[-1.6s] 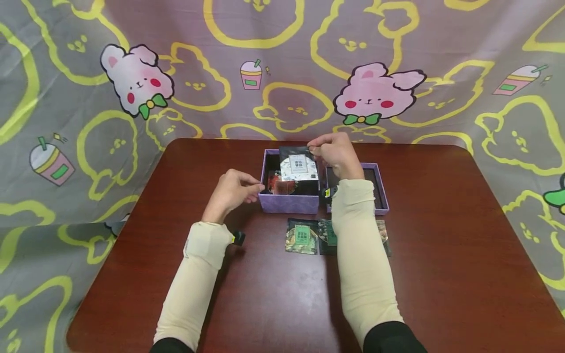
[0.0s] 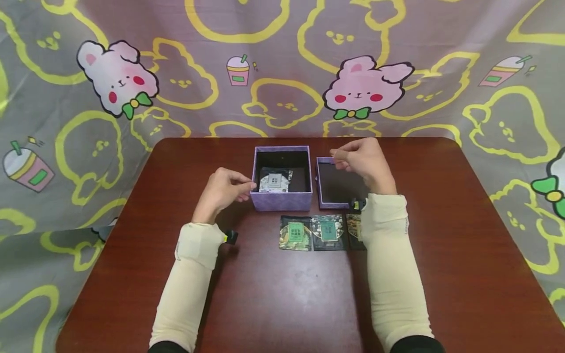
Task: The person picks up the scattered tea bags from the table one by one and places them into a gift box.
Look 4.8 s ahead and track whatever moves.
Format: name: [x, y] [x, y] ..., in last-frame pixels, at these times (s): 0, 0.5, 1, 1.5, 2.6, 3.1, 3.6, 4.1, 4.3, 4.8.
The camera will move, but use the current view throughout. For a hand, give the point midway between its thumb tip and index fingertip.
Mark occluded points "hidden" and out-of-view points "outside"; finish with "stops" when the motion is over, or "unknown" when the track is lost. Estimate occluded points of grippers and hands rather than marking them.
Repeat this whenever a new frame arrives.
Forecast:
yellow-label tea bag: [357, 231] [357, 231] [357, 231] [357, 231] [370, 231] [373, 224] [376, 201] [374, 182] [370, 166] [351, 153]
right hand: [333, 154] [371, 165] [395, 188] [387, 211] [381, 219] [384, 210] [386, 188] [385, 168] [382, 156] [360, 140]

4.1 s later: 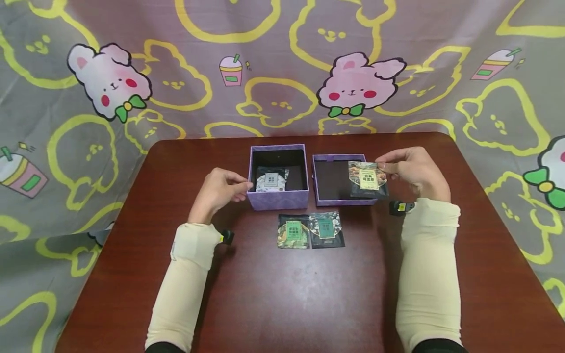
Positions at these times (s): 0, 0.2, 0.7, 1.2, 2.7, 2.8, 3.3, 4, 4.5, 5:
yellow-label tea bag: [368, 179] [364, 163] [345, 151] [317, 147] [287, 180] stops
right hand: [379, 164] [376, 153] [355, 137] [326, 133] [295, 141] [297, 142] [317, 153] [341, 173] [347, 188] [343, 213]

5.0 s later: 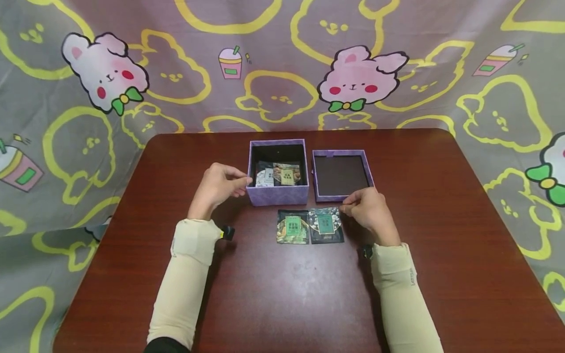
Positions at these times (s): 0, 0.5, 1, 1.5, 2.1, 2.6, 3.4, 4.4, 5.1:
teal-label tea bag: [326, 226] [323, 227] [323, 229] [321, 230] [323, 230] [332, 225] [339, 177] [316, 154] [287, 152]
right hand: [343, 209] [333, 215] [336, 216] [327, 213] [337, 215] [347, 209] [356, 164] [331, 142] [301, 139]

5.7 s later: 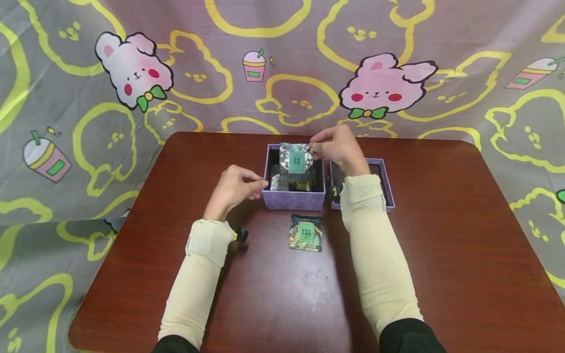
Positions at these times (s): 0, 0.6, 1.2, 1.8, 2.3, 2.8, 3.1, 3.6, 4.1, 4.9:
teal-label tea bag: [297, 162] [300, 184] stops
light green-label tea bag: [305, 233] [305, 233] [305, 233] [305, 233] [306, 233] [305, 235] [306, 234] [308, 236] [312, 235] [314, 220]
right hand: [312, 144] [327, 158] [329, 195] [323, 218] [319, 221] [321, 225] [326, 225] [322, 225] [326, 220] [328, 201]

